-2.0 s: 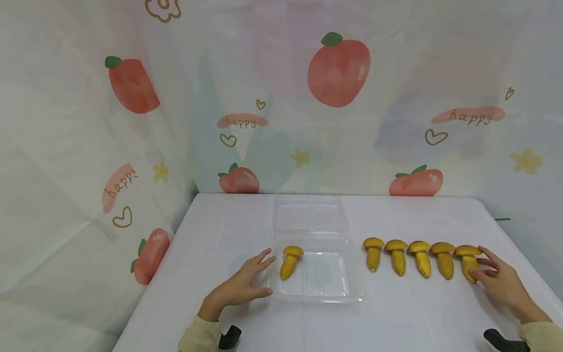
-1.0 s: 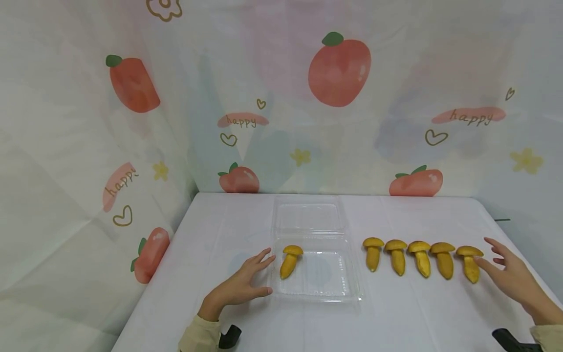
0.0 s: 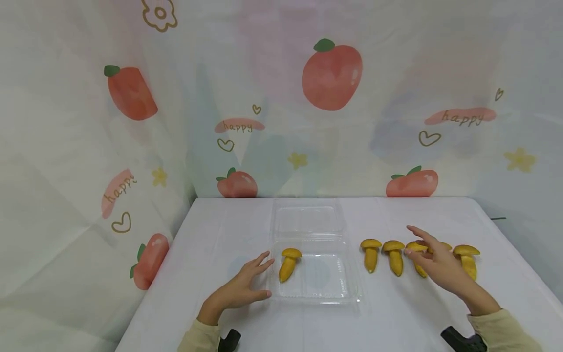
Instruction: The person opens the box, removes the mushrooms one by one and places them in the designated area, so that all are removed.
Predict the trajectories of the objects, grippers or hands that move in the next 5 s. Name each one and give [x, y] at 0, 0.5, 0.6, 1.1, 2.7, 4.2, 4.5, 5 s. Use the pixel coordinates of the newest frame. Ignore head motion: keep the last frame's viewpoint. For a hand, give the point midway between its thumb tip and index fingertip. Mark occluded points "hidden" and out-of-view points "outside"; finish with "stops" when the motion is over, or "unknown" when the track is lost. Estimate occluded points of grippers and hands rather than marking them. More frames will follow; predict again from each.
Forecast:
yellow toy mushroom: [289, 263] [289, 263] [289, 263] [289, 263] [289, 263] [296, 263] [299, 260] [309, 257]
right hand: [413, 239] [380, 239] [375, 240] [351, 245] [301, 264] [302, 257] [305, 257] [317, 253]

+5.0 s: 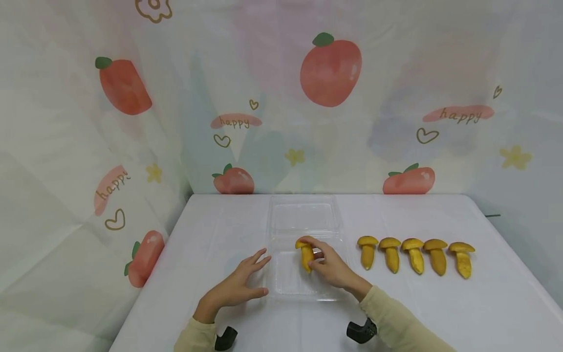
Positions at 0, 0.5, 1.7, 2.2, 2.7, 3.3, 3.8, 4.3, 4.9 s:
yellow toy mushroom: [306, 254] [319, 251] [349, 248] [363, 248] [387, 251] [410, 254] [433, 252] [449, 252] [464, 249]
right hand: [314, 251] [326, 248] [354, 246] [369, 246] [391, 247] [414, 250] [436, 251] [452, 248] [469, 243]

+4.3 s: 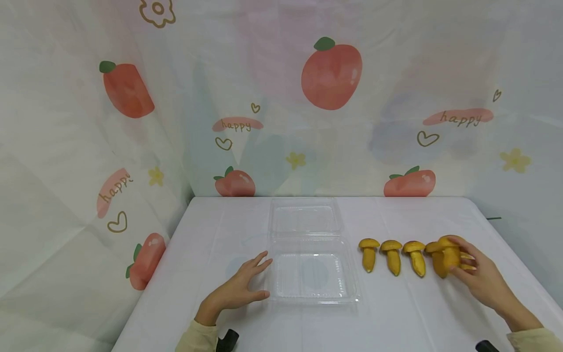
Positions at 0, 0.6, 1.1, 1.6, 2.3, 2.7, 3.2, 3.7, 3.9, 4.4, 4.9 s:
yellow toy mushroom: [450, 254] [465, 252] [483, 253] [494, 259] [491, 264] stops
right hand: [454, 251] [470, 246] [486, 246] [501, 254] [502, 262] [503, 261] [506, 260] stops

